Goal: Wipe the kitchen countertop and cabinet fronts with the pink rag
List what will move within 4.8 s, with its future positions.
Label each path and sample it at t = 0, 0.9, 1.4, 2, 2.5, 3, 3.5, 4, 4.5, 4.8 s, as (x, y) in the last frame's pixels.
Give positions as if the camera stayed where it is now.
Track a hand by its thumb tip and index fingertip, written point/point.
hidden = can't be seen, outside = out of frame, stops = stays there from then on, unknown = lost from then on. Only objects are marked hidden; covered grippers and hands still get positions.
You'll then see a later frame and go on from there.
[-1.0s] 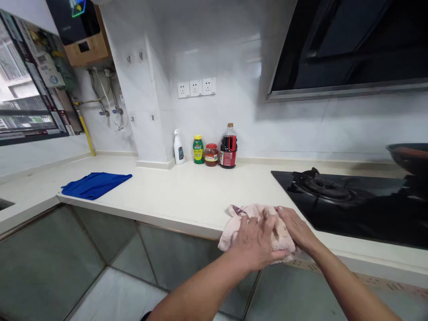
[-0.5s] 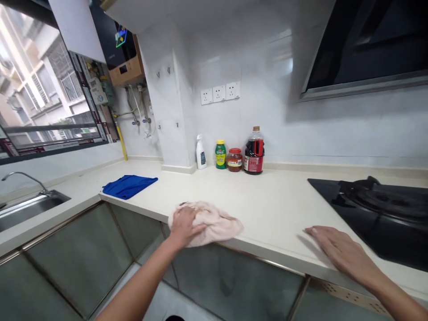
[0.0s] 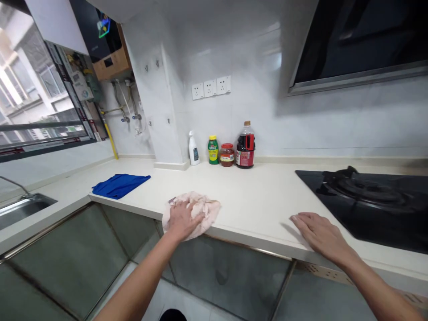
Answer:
pink rag: (193, 214) (200, 222) (166, 213) (279, 242) (269, 241) (266, 235) outside (272, 235) outside outside
left hand: (203, 215)/(196, 203) (197, 233)/(199, 214) (162, 223)/(167, 207) (281, 257)/(277, 231) (250, 240)/(249, 212) (214, 197)/(214, 201) (225, 205)/(221, 207) (220, 206)/(217, 205) stops
right hand: (296, 223)/(291, 221) (301, 224)/(293, 222) (297, 222)/(289, 222) (301, 215)/(293, 219) (259, 254)/(253, 219) (259, 248)/(256, 226) outside (267, 248)/(266, 225) outside outside

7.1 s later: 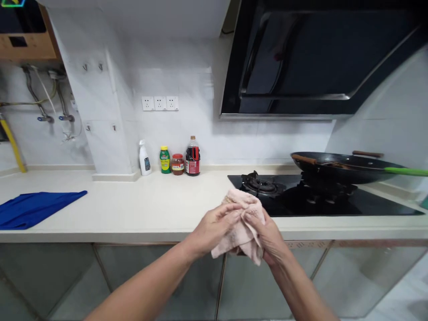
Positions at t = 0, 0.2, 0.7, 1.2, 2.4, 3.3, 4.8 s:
pink rag: (241, 225) (255, 199) (245, 211) (225, 185) (220, 198) (237, 215) (144, 231)
left hand: (239, 214)/(244, 208) (186, 212)/(188, 210) (160, 222)/(162, 212) (160, 223)/(162, 213) (156, 216)/(156, 209) (156, 214)/(155, 212) (137, 213)/(142, 206)
right hand: (244, 211)/(246, 201) (250, 194)/(260, 180) (229, 217)/(235, 204) (215, 188)/(219, 182) (215, 201)/(214, 195) (231, 218)/(231, 207) (142, 247)/(131, 236)

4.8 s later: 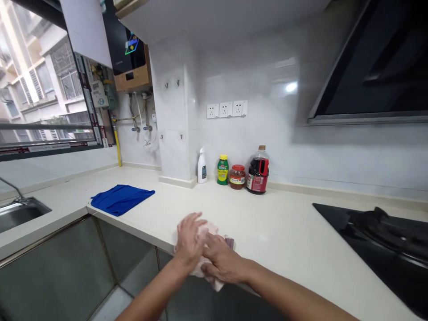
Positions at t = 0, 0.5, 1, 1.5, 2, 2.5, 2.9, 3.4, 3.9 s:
pink rag: (206, 252) (209, 231) (288, 217) (232, 236) (254, 267) outside outside (386, 264) outside
left hand: (203, 232)/(207, 224) (187, 220)/(188, 216) (190, 220)/(188, 220) (191, 219)/(189, 220) (192, 222)/(191, 223) (292, 283)/(291, 266) (290, 280)/(289, 263) (288, 279)/(286, 260) (289, 278)/(287, 259)
right hand: (204, 272)/(193, 253) (206, 239)/(201, 225) (274, 216)/(276, 206) (223, 243)/(222, 230) (254, 286)/(244, 273) outside outside (368, 252)/(367, 237) outside

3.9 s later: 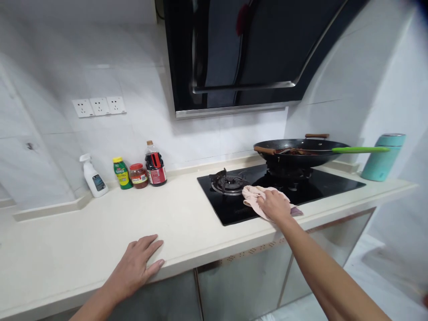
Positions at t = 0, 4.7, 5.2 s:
pink rag: (267, 202) (188, 292) outside
left hand: (160, 262)/(162, 244) (165, 263)/(162, 251) (159, 278)/(159, 265)
right hand: (260, 199)/(264, 196) (186, 282)/(199, 274) outside

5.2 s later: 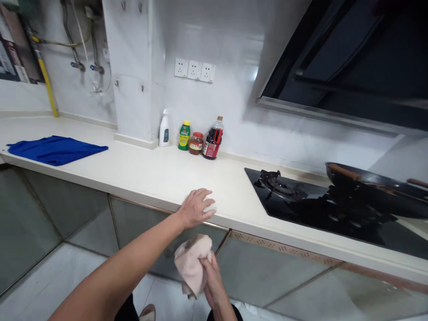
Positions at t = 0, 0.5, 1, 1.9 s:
pink rag: (193, 263) (194, 265) (225, 247) (125, 215)
left hand: (213, 215)/(213, 208) (186, 244)/(190, 238) (229, 258)/(233, 245) (127, 216)/(125, 208)
right hand: (200, 258)/(201, 249) (215, 249)/(213, 241) (253, 207)/(251, 210) (258, 212)/(257, 215)

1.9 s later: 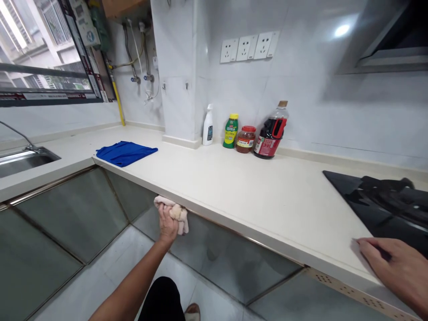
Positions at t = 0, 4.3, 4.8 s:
right hand: (362, 244)/(359, 248) (300, 257)/(286, 224) (293, 249)/(283, 223)

